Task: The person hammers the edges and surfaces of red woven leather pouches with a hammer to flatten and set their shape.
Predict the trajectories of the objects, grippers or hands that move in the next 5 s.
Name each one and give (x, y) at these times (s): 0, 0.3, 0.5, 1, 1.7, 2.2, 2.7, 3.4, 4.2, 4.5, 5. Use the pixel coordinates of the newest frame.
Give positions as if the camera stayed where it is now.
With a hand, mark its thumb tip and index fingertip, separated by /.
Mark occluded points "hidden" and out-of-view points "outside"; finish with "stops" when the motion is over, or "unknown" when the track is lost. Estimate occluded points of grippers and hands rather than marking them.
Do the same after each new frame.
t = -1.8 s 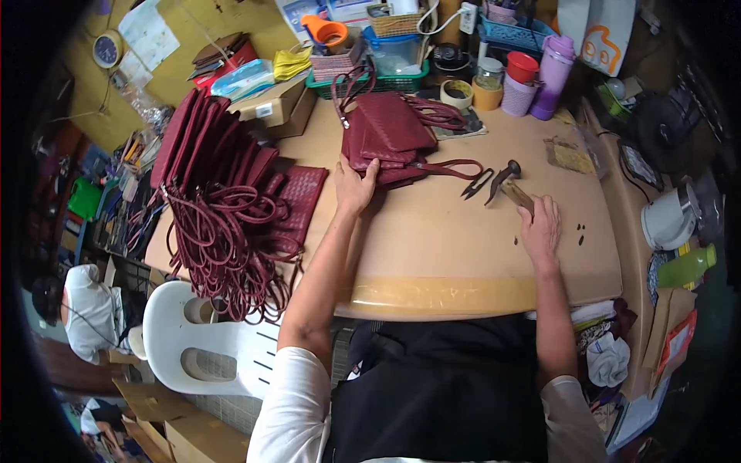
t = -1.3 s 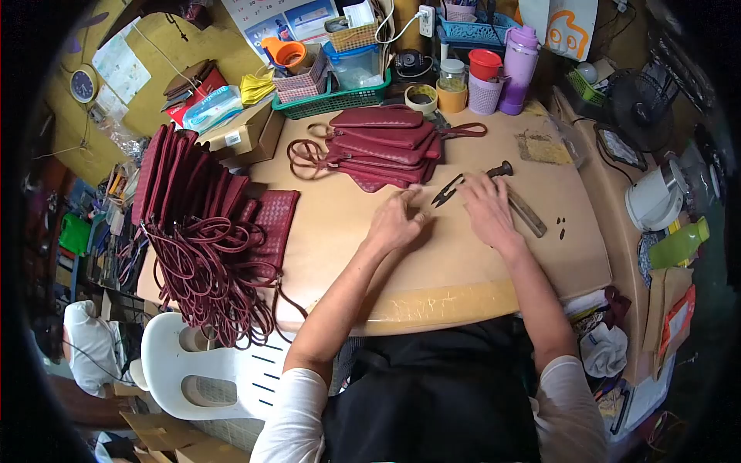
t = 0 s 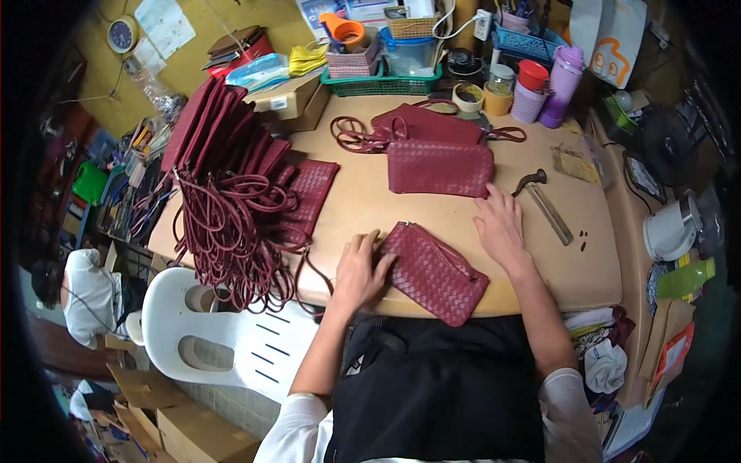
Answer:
red woven leather pouch: (434, 273) (427, 285) (434, 265) (430, 267) (448, 260) (446, 260) (448, 264) (442, 272) stops
left hand: (391, 256)/(377, 233) (406, 237)/(399, 229) (383, 239)/(381, 230) (343, 244)/(368, 233) (385, 264)/(386, 234) (388, 243)/(392, 236) (398, 260)/(395, 250) (411, 260)/(414, 252) stops
right hand: (478, 216)/(478, 199) (442, 285)/(448, 251) (480, 265)/(485, 251) (483, 266)/(488, 254) (504, 255)/(502, 241) (499, 240)/(497, 229) (506, 239)/(503, 234) (486, 247)/(491, 242) (424, 254)/(430, 248) (429, 228)/(435, 230) (426, 247)/(427, 244)

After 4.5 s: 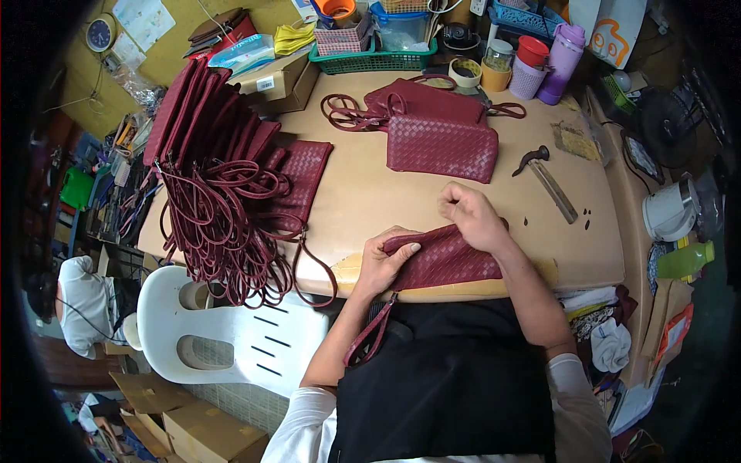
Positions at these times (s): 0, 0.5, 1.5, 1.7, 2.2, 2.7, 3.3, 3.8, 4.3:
red woven leather pouch: (442, 148) (442, 148) (442, 148) (442, 148) (437, 149) (378, 171) stops
black thread snips: hidden hidden hidden hidden hidden hidden (511, 219) (490, 239) (458, 245)
left hand: (418, 246)/(422, 239) (419, 245)/(422, 238) (417, 245)/(419, 238) (418, 245)/(420, 237) (418, 241)/(413, 224) (413, 241)/(410, 229) (414, 248)/(410, 235) (418, 244)/(419, 236) (425, 272)/(419, 259)
right hand: (435, 208)/(441, 210) (433, 228)/(434, 225) (432, 232)/(428, 225) (428, 229)/(431, 224) (485, 152)/(480, 145) (480, 153)/(480, 140) (518, 226)/(519, 220) (477, 235)/(481, 212) (453, 248)/(445, 224)

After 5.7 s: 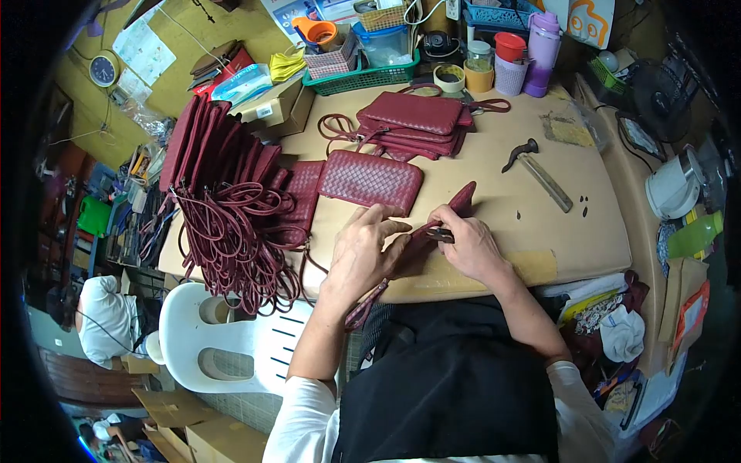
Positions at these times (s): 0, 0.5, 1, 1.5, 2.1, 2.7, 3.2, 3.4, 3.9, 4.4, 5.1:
red woven leather pouch: (426, 236) (429, 237) (428, 234) (426, 251) (434, 269) (433, 259) (415, 227) (415, 226) (417, 228) (416, 232) (424, 263)
black thread snips: (440, 234) (439, 234) (454, 227) (415, 236) (418, 247) (464, 175) (427, 234) (418, 239) (429, 241) (440, 243) (418, 238)
left hand: (403, 237)/(403, 225) (406, 233)/(403, 227) (407, 247)/(403, 240) (416, 250)/(407, 240) (416, 261)/(419, 252) (412, 257)/(414, 248) (399, 248)/(398, 236) (399, 251)/(400, 237) (397, 250)/(399, 236) (398, 250)/(396, 238) (408, 258)/(398, 240)
right hand: (441, 238)/(436, 219) (440, 239)/(437, 220) (433, 235)/(429, 221) (426, 241)/(415, 227) (436, 250)/(433, 236) (439, 191)/(442, 189) (424, 244)/(441, 229) (416, 249)/(436, 237) (419, 253)/(431, 249) (419, 246)/(431, 242) (416, 255)/(416, 238)

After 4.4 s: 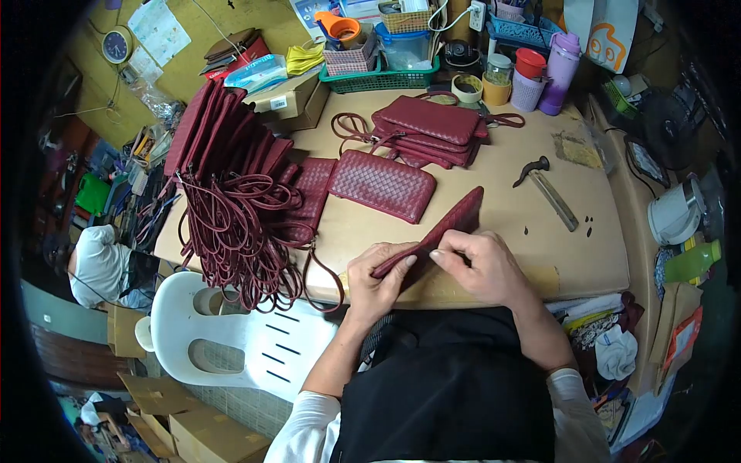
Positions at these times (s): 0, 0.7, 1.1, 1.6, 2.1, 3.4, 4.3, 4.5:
red woven leather pouch: (432, 241) (435, 272) (444, 251) (450, 259) (423, 274) (422, 276) (396, 251) (402, 255)
red woven leather pouch: (382, 185) (382, 185) (382, 185) (382, 185) (382, 185) (382, 185) (381, 181) (385, 164)
black thread snips: (459, 255) (435, 247) (454, 215) (454, 225) (460, 232) (445, 249) (505, 139) (505, 139)
left hand: (411, 257)/(410, 245) (419, 265)/(410, 247) (464, 288)/(418, 225) (473, 275)/(432, 217) (414, 256)/(417, 247) (423, 263)/(421, 254) (430, 253)/(423, 255) (414, 277)/(412, 260)
right hand: (435, 255)/(446, 252) (428, 264)/(429, 246) (437, 223)/(446, 225) (435, 232)/(441, 236) (446, 238)/(456, 223) (438, 256)/(447, 241) (422, 179)/(437, 168) (424, 144)/(433, 141)

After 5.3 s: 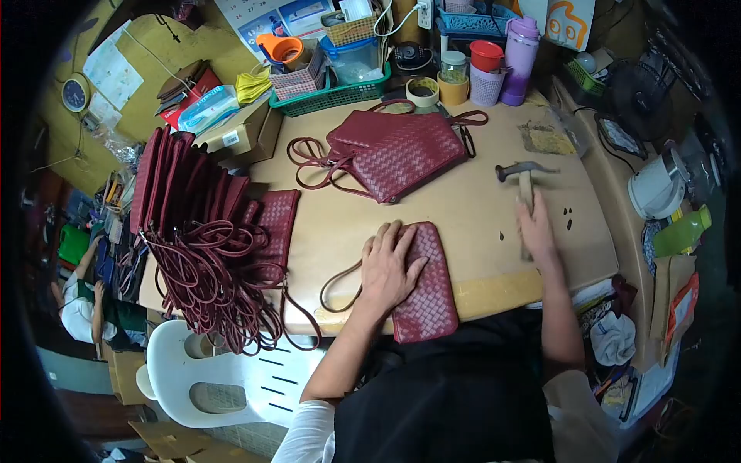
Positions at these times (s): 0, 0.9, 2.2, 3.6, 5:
red woven leather pouch: (421, 281) (417, 282) (442, 301) (414, 316) (397, 267)
wooden-handled hammer: (527, 206) (494, 213) (499, 208) stops
left hand: (425, 260)/(411, 226) (383, 255)/(362, 227) (402, 293)/(399, 288) (357, 290)/(406, 274) (374, 268)/(385, 258)
right hand: (519, 202)/(531, 190) (479, 215)/(488, 196) (441, 246)/(451, 237) (419, 294)/(427, 264) (402, 329)/(412, 282)

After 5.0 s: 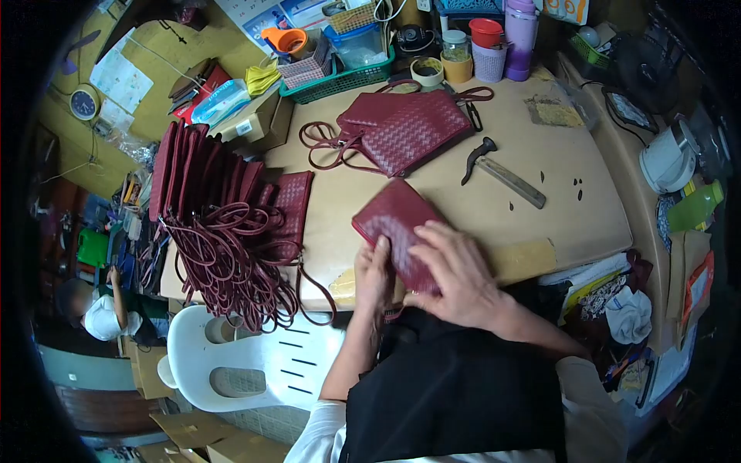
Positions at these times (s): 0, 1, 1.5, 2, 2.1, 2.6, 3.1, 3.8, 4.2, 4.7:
red woven leather pouch: (405, 235) (414, 233) (419, 233) (420, 233) (422, 232) (448, 247) stops
wooden-handled hammer: (506, 176) (506, 176) (514, 237) (519, 220) (514, 218) (488, 207) (418, 171) (429, 192) (503, 199) (519, 200)
left hand: (384, 238)/(395, 229) (432, 253)/(426, 213) (452, 250)/(446, 214) (452, 250)/(441, 217) (453, 249)/(445, 219) (440, 271)/(432, 239) (449, 276)/(432, 237) (449, 275)/(432, 236) (447, 275)/(433, 237) (436, 257)/(418, 224)
right hand: (411, 295)/(419, 246) (474, 196)/(484, 173) (507, 232)/(508, 237) (507, 227)/(516, 217) (502, 218)/(510, 212) (475, 214)/(485, 203) (414, 192)/(424, 178) (412, 197)/(413, 185) (487, 209)/(498, 204) (502, 205)/(514, 191)

